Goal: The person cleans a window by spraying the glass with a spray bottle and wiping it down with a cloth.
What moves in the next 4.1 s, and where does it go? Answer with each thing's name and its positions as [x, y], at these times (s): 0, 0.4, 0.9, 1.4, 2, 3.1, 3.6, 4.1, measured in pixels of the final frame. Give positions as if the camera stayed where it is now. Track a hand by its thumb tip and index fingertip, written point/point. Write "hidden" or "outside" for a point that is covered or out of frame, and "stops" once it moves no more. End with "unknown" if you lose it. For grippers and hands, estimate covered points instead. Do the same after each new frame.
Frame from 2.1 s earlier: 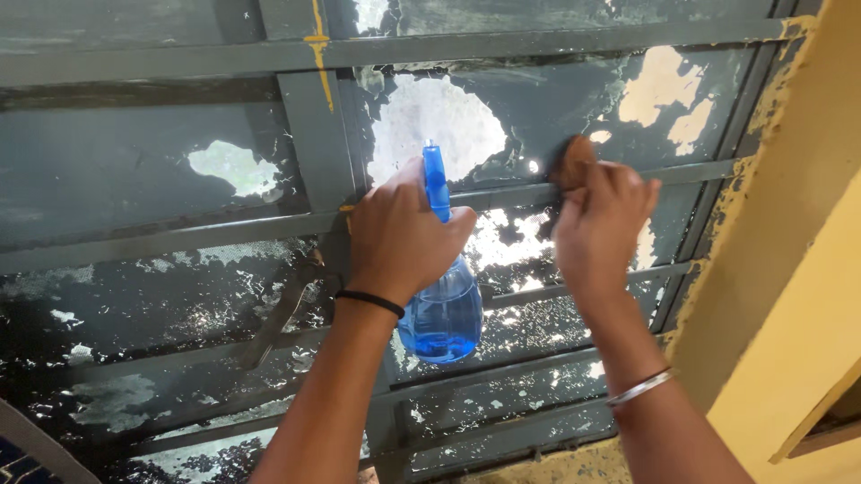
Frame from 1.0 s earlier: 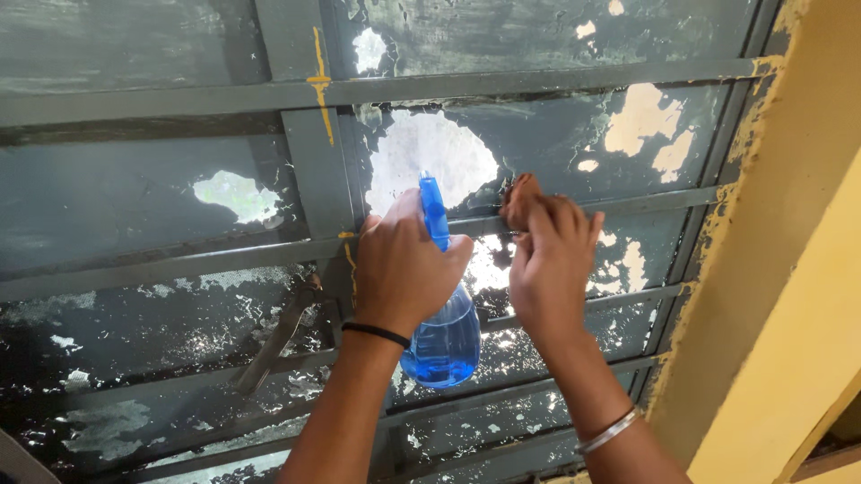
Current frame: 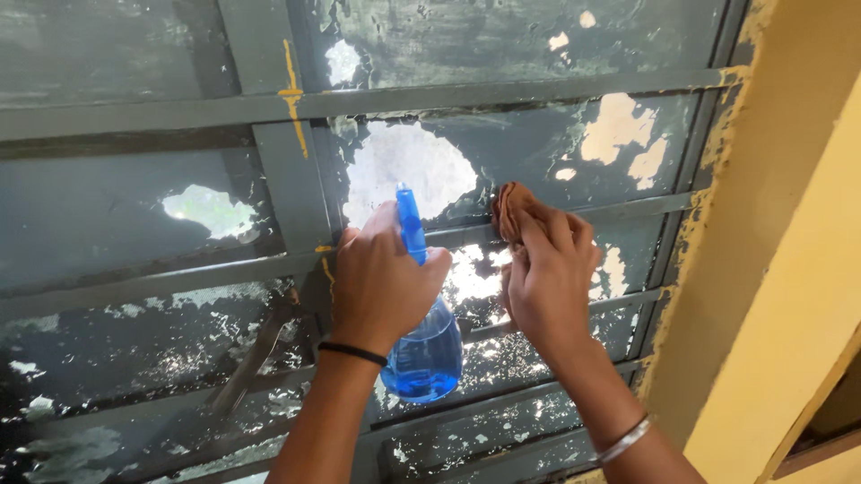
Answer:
brown cloth: [513, 215] [559, 206] [543, 212] [558, 212] [557, 218] [540, 211] [551, 213] [519, 217]
right hand: [521, 252]/[521, 218] [569, 234]/[567, 207] [555, 241]/[554, 210] [573, 237]/[568, 195] [570, 236]/[569, 207] [540, 225]/[544, 209] [551, 225]/[556, 208] [515, 231]/[524, 204]

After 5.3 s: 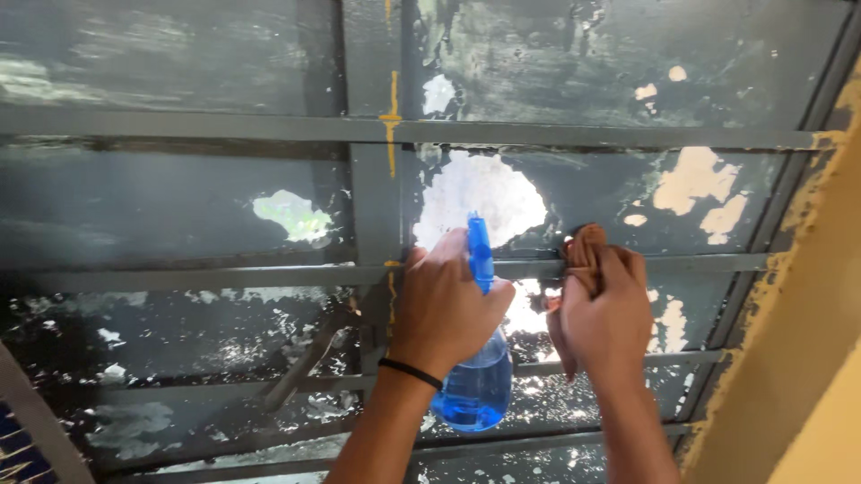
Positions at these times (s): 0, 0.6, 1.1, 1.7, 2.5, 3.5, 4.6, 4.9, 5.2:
brown cloth: [581, 262] [522, 267] [563, 270] [509, 266] [569, 220] [535, 223] [547, 244] [522, 244] [540, 247]
right hand: [568, 272]/[578, 246] [524, 291]/[537, 252] [557, 283]/[575, 241] [500, 286]/[499, 255] [572, 235]/[580, 203] [563, 232]/[548, 206] [551, 253]/[562, 231] [529, 255]/[522, 250] [555, 254]/[545, 247]

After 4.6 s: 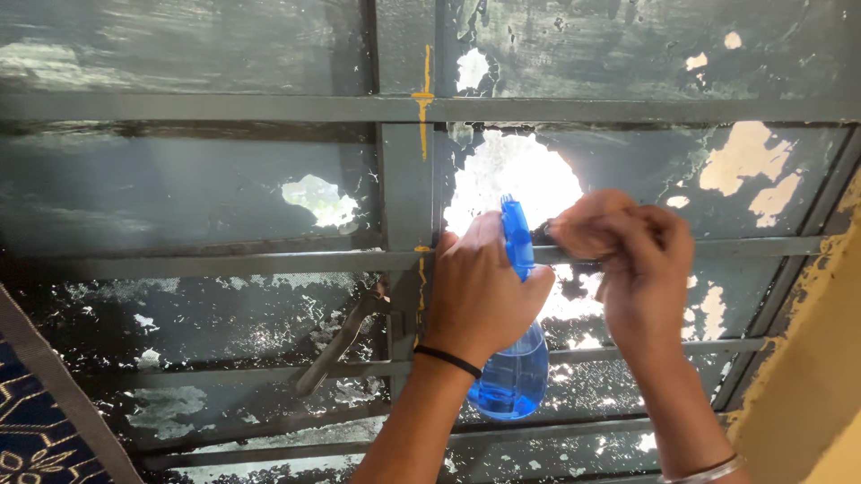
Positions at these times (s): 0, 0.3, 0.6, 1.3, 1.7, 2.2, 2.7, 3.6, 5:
brown cloth: [588, 225] [562, 224] [580, 228] [646, 223] [713, 217] [707, 265] [612, 221] [715, 225] [586, 233]
left hand: [540, 266]/[509, 248] [545, 261]/[522, 235] [543, 262]/[522, 241] [548, 267]/[517, 257] [548, 268]/[516, 256] [548, 269]/[518, 258] [541, 266]/[514, 250] [545, 267]/[515, 257] [547, 260]/[527, 245]
right hand: [592, 234]/[604, 210] [570, 236]/[563, 230] [596, 235]/[586, 227] [685, 210]/[701, 211] [817, 178]/[769, 188] [751, 217]/[673, 235] [572, 257]/[576, 238] [756, 160]/[704, 186] [573, 266]/[576, 229]

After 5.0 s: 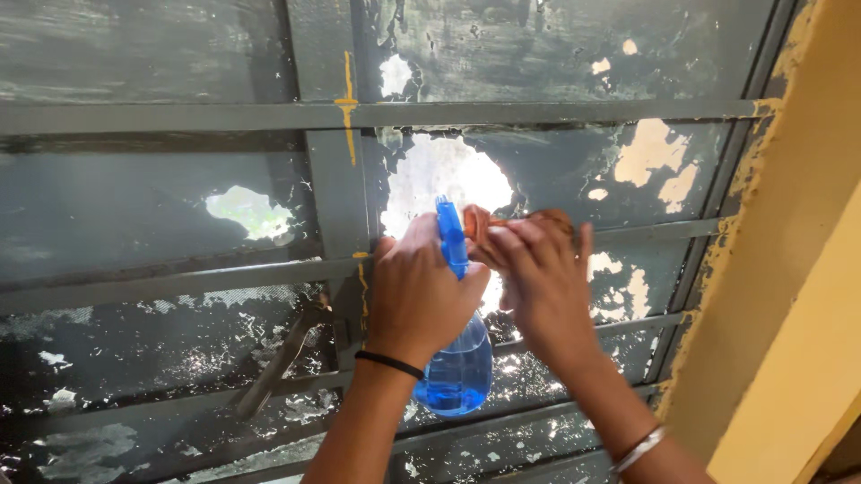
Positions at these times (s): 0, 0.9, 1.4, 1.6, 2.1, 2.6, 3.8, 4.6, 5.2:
blue spray bottle: [452, 333] [454, 335] [453, 334] [453, 334] [456, 332] [492, 321] [514, 321] stops
brown cloth: [511, 234] [551, 231] [580, 229] [610, 226] [627, 218] [623, 223] [606, 226] stops
left hand: [476, 261]/[457, 248] [477, 265]/[451, 249] [473, 263]/[452, 258] [473, 265]/[451, 261] [479, 263]/[455, 252] [520, 245]/[499, 249] [533, 244]/[508, 242] stops
right hand: [503, 265]/[501, 231] [525, 244]/[518, 230] [558, 247]/[567, 222] [593, 251]/[592, 224] [605, 234]/[615, 204] [609, 236]/[624, 214] [591, 251]/[593, 223] [590, 257]/[593, 226] [602, 254]/[595, 223]

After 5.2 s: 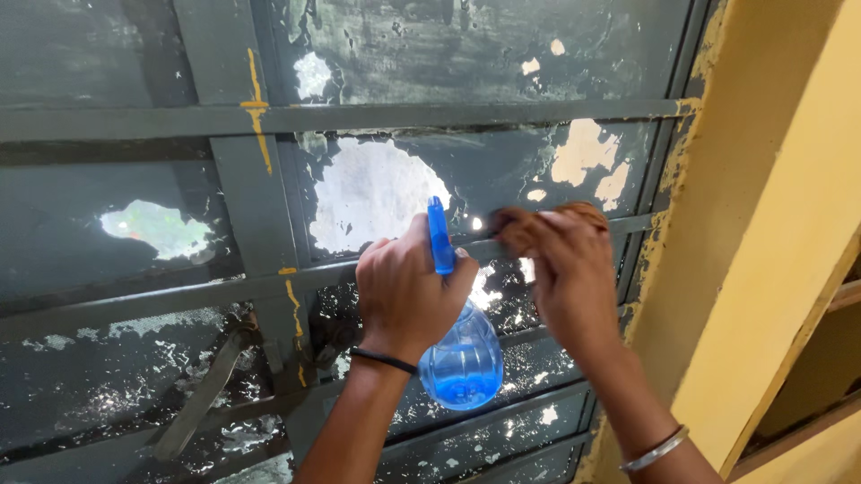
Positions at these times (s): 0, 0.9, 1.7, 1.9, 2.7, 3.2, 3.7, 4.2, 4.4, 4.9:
brown cloth: [541, 226] [556, 214] [539, 225] [568, 218] [571, 214] [576, 217] [549, 225] [523, 229] [563, 219] [564, 207]
right hand: [536, 254]/[527, 223] [539, 234]/[547, 207] [522, 251]/[523, 221] [545, 228]/[546, 214] [555, 243]/[551, 210] [558, 240]/[556, 209] [538, 243]/[530, 218] [509, 252]/[526, 224] [544, 240]/[548, 215] [548, 223]/[568, 201]

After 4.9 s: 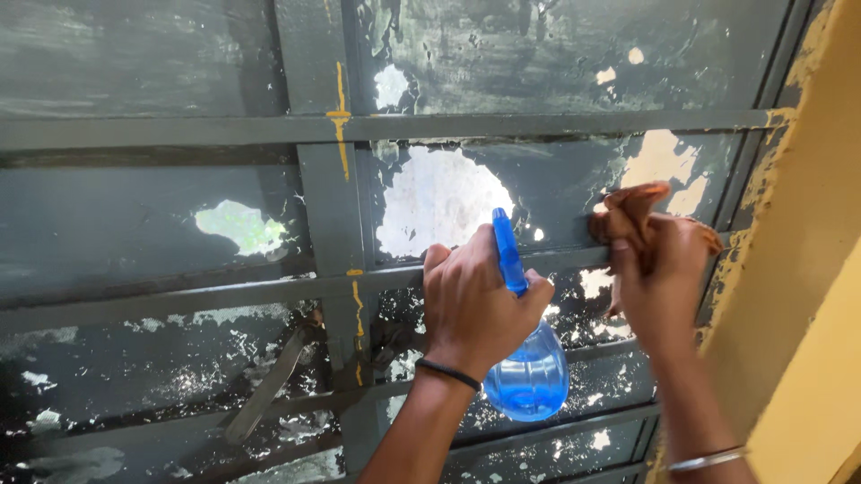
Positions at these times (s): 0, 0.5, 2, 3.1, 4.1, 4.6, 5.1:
brown cloth: [638, 226] [603, 243] [646, 236] [579, 250] [674, 244] [659, 247] [662, 244]
right hand: [618, 241]/[642, 219] [594, 266]/[606, 237] [619, 258]/[630, 220] [571, 282]/[580, 245] [651, 274]/[656, 244] [633, 281]/[642, 257] [638, 270]/[629, 273]

